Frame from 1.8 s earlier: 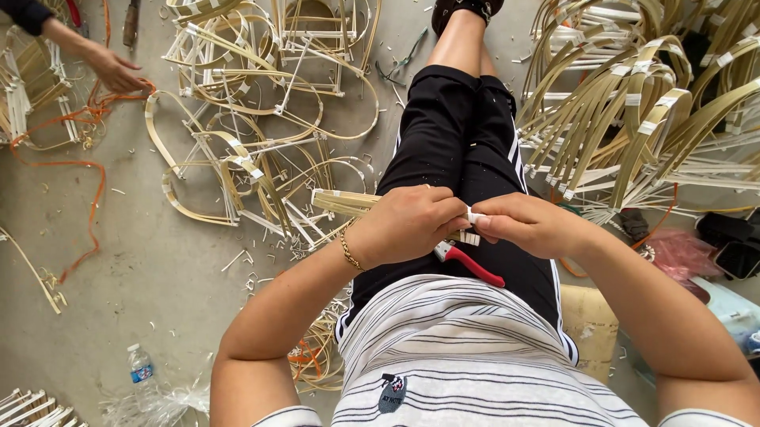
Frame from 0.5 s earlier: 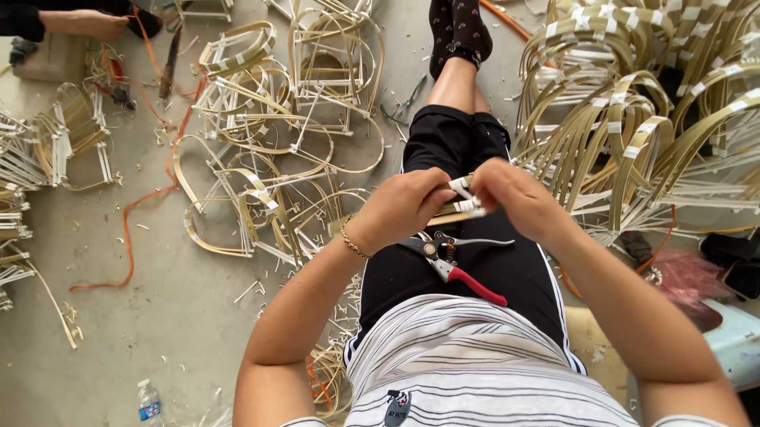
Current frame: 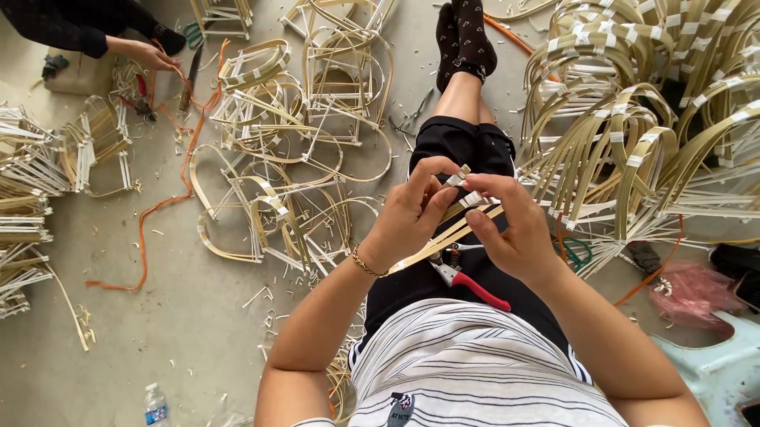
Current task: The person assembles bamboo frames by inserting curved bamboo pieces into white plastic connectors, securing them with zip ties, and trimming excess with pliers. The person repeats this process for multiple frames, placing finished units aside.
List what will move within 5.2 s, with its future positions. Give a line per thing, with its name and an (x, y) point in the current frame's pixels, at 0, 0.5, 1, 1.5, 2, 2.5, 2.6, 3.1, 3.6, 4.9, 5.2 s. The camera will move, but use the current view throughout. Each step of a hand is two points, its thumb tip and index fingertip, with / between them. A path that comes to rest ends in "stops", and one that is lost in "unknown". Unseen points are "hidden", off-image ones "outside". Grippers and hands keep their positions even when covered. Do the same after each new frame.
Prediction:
red-handled pruning shears: (452, 274) (452, 274) (446, 274) (527, 251) (499, 275) (498, 279) (493, 276) (465, 258) (460, 276) stops
curved bamboo frame with white crossbars: (445, 225) (441, 232) (421, 250) (387, 318) (414, 342) (404, 344) (401, 340) (356, 264) hidden hidden hidden
curved bamboo frame with white crossbars: hidden hidden hidden hidden hidden hidden hidden hidden hidden (468, 214) (449, 214)
left hand: (454, 192)/(453, 171) (446, 192)/(442, 174) (374, 154)/(375, 126) (421, 221)/(437, 213) (444, 248)/(460, 242) (449, 252)/(465, 253) (446, 253)/(462, 252) (330, 195)/(347, 201) (362, 213)/(370, 214) (431, 216)/(431, 199) (418, 207)/(418, 197)
right hand: (468, 210)/(472, 179) (460, 222)/(461, 184) (462, 301)/(473, 241) (518, 302)/(506, 270) (511, 329)/(496, 257) (508, 326)/(489, 258) (503, 321)/(487, 258) (487, 285)/(478, 245) (624, 199)/(662, 195) (522, 263)/(525, 242) (512, 274)/(514, 253)

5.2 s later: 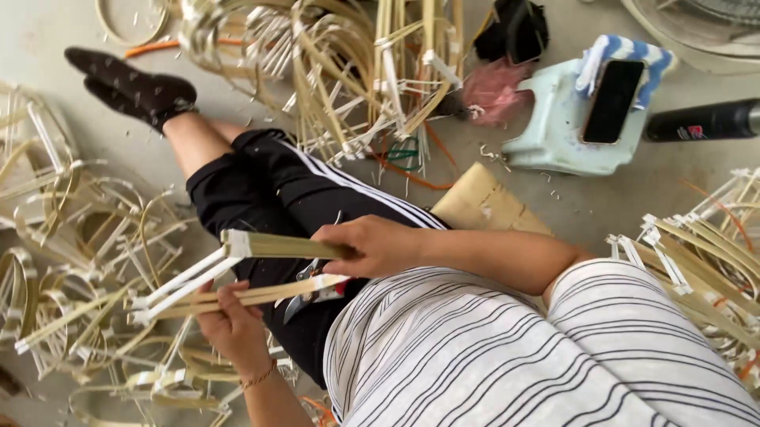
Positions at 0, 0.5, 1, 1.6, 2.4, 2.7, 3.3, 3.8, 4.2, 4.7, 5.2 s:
red-handled pruning shears: (318, 291) (318, 291) (318, 291) (318, 291) (339, 213) (353, 251) (338, 266) (340, 256) (332, 252) (332, 299) (337, 297)
curved bamboo frame with white crossbars: (243, 275) (294, 244) (290, 260) (229, 299) (318, 410) (328, 409) (330, 397) (341, 380) (324, 382) (119, 349) hidden
left hand: (225, 288)/(217, 277) (254, 300)/(220, 282) (217, 306)/(207, 284) (139, 322)/(139, 296) (268, 308)/(282, 300) (277, 305)/(285, 291) (272, 302)/(277, 283) (286, 293)/(293, 283) (280, 290)/(289, 280) (101, 426)/outside (226, 320)/(227, 306)
right hand: (329, 269)/(316, 250) (352, 211)/(337, 208) (362, 254)/(338, 240) (342, 282)/(315, 263) (367, 252)/(354, 243) (386, 285)/(373, 274) (374, 290)/(312, 254) (369, 284)/(314, 246) (354, 269)/(322, 249) (339, 279)/(306, 251) (433, 71)/(449, 41)

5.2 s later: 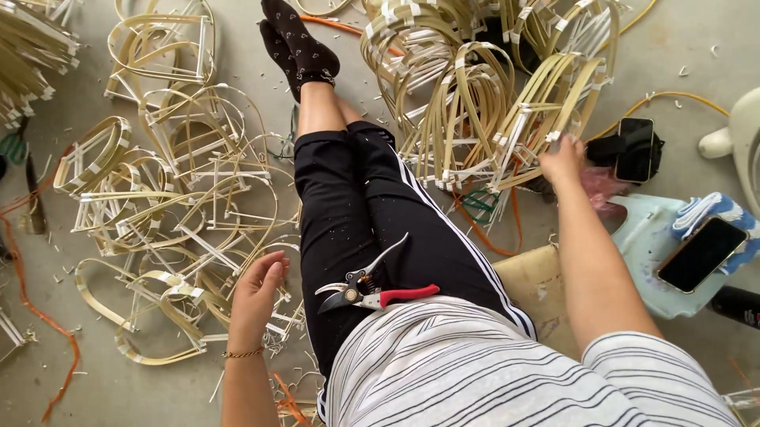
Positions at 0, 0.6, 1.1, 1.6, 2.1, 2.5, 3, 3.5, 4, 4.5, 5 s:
curved bamboo frame with white crossbars: (549, 119) (428, 250) (401, 229) (392, 243) (373, 228) (403, 213) (348, 227) hidden hidden hidden hidden
curved bamboo frame with white crossbars: hidden hidden hidden hidden hidden hidden hidden (540, 157) (459, 171) (390, 238) (395, 240)
left hand: (277, 266)/(282, 254) (404, 232)/(405, 207) (323, 221)/(328, 204) (304, 226)/(302, 201) (301, 233)/(312, 209) (313, 254)/(315, 218) (269, 234)/(277, 217) (245, 243)/(230, 230) (402, 227)/(372, 183) (300, 216)/(276, 189) (294, 227)/(287, 189)
right hand: (545, 151)/(572, 133) (460, 264)/(442, 242) (475, 181)/(447, 197) (464, 202)/(450, 219) (458, 231)/(446, 234) (486, 159)/(461, 132) (410, 176)/(396, 163) (536, 145)/(543, 146) (511, 173)/(503, 161) (441, 211)/(438, 182) (450, 212)/(443, 183)

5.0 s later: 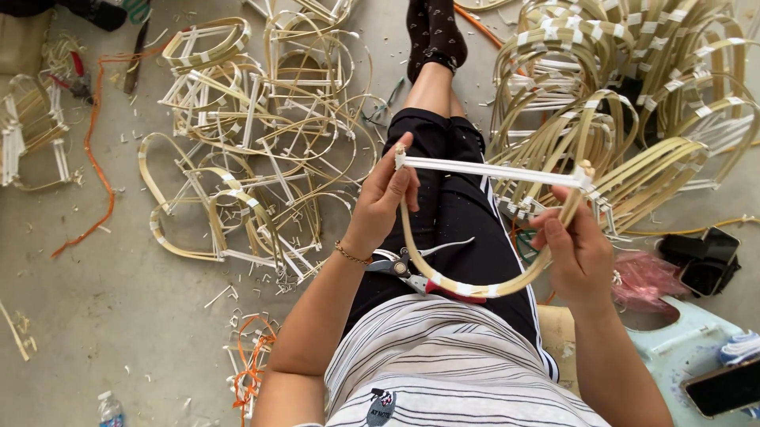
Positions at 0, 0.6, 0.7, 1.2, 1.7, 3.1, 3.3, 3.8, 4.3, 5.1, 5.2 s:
curved bamboo frame with white crossbars: (487, 223) (492, 225) (490, 228) (449, 198) (414, 174) hidden hidden hidden hidden hidden hidden
curved bamboo frame with white crossbars: hidden hidden hidden hidden hidden (537, 138) (534, 166) (531, 160) (470, 168) (442, 186) (497, 171)
left hand: (403, 170)/(407, 135) (399, 175)/(416, 142) (397, 173)/(412, 140) (324, 152)/(363, 141) (307, 141)/(330, 140) (396, 159)/(398, 139) (391, 172)/(390, 154) (400, 191)/(399, 168) (399, 187)/(394, 169) (382, 165)/(384, 152) (403, 191)/(404, 167)
right hand: (552, 220)/(554, 191) (556, 256)/(579, 224) (555, 257)/(577, 224) (523, 263)/(516, 228) (520, 200)/(511, 182) (539, 221)/(578, 157) (551, 175)/(562, 157) (556, 175)/(547, 157) (528, 188)/(518, 172) (513, 230)/(527, 208) (552, 202)/(557, 174)

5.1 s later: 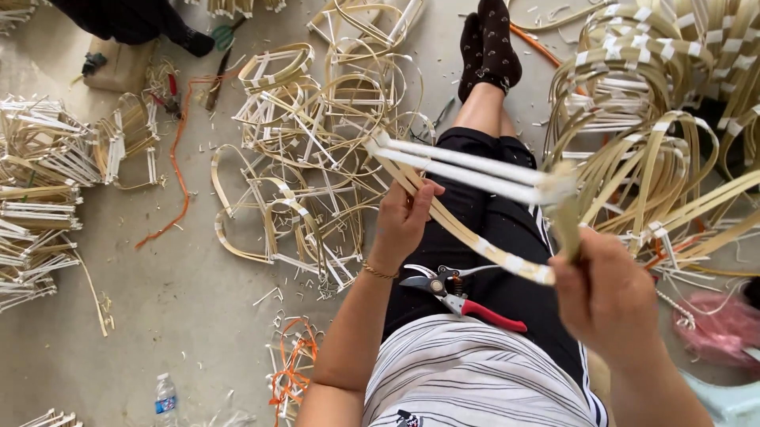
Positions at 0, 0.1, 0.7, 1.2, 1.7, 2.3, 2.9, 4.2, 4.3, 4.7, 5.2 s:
curved bamboo frame with white crossbars: (481, 208) (538, 195) (410, 140) hidden hidden hidden hidden hidden hidden hidden hidden
curved bamboo frame with white crossbars: hidden hidden hidden (707, 218) (515, 219) (503, 231) (520, 236) (299, 114) (317, 103) hidden hidden
curved bamboo frame with white crossbars: hidden hidden hidden hidden hidden hidden hidden hidden hidden (718, 175) (521, 191)
left hand: (424, 184)/(426, 172) (442, 210)/(444, 187) (373, 203)/(382, 194) (394, 224)/(394, 217) (409, 166)/(445, 186) (432, 219)/(436, 200) (438, 237)/(429, 200) (343, 181)/(326, 166) (379, 206)/(371, 188) (413, 219)/(417, 212) (440, 213)/(441, 195)
right hand: (552, 256)/(569, 235) (597, 230)/(604, 202) (575, 220)/(583, 190) (661, 216)/(688, 219) (590, 286)/(580, 271) (600, 276)/(638, 215) (570, 260)/(587, 223) (623, 237)/(637, 223) (617, 226)/(641, 213) (666, 239)/(665, 233) (627, 258)/(698, 228)

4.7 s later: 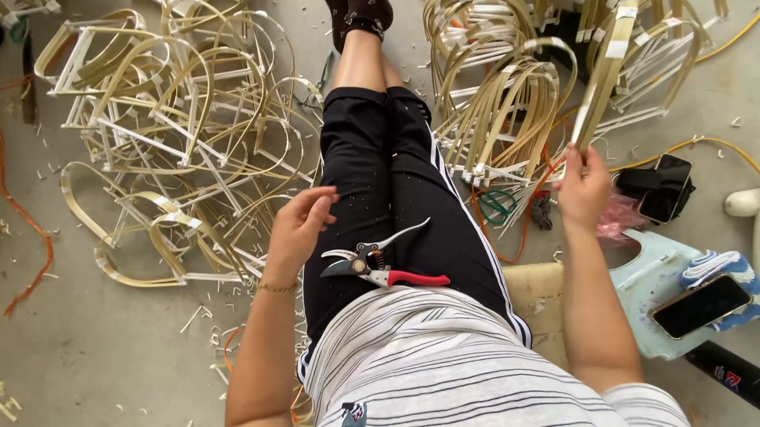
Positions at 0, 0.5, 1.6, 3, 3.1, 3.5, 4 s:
curved bamboo frame with white crossbars: (603, 77) (426, 143) (376, 151) (360, 292) stops
left hand: (324, 199)/(328, 188) (348, 188)/(344, 167) (465, 227)/(428, 173) (396, 262)/(406, 237) (394, 260)/(409, 240) stops
right hand: (569, 151)/(568, 145) (538, 190)/(596, 146) (401, 238)/(402, 214) (417, 262)/(403, 264) (418, 264)/(403, 266) (419, 266)/(404, 267) (417, 266)/(406, 258)

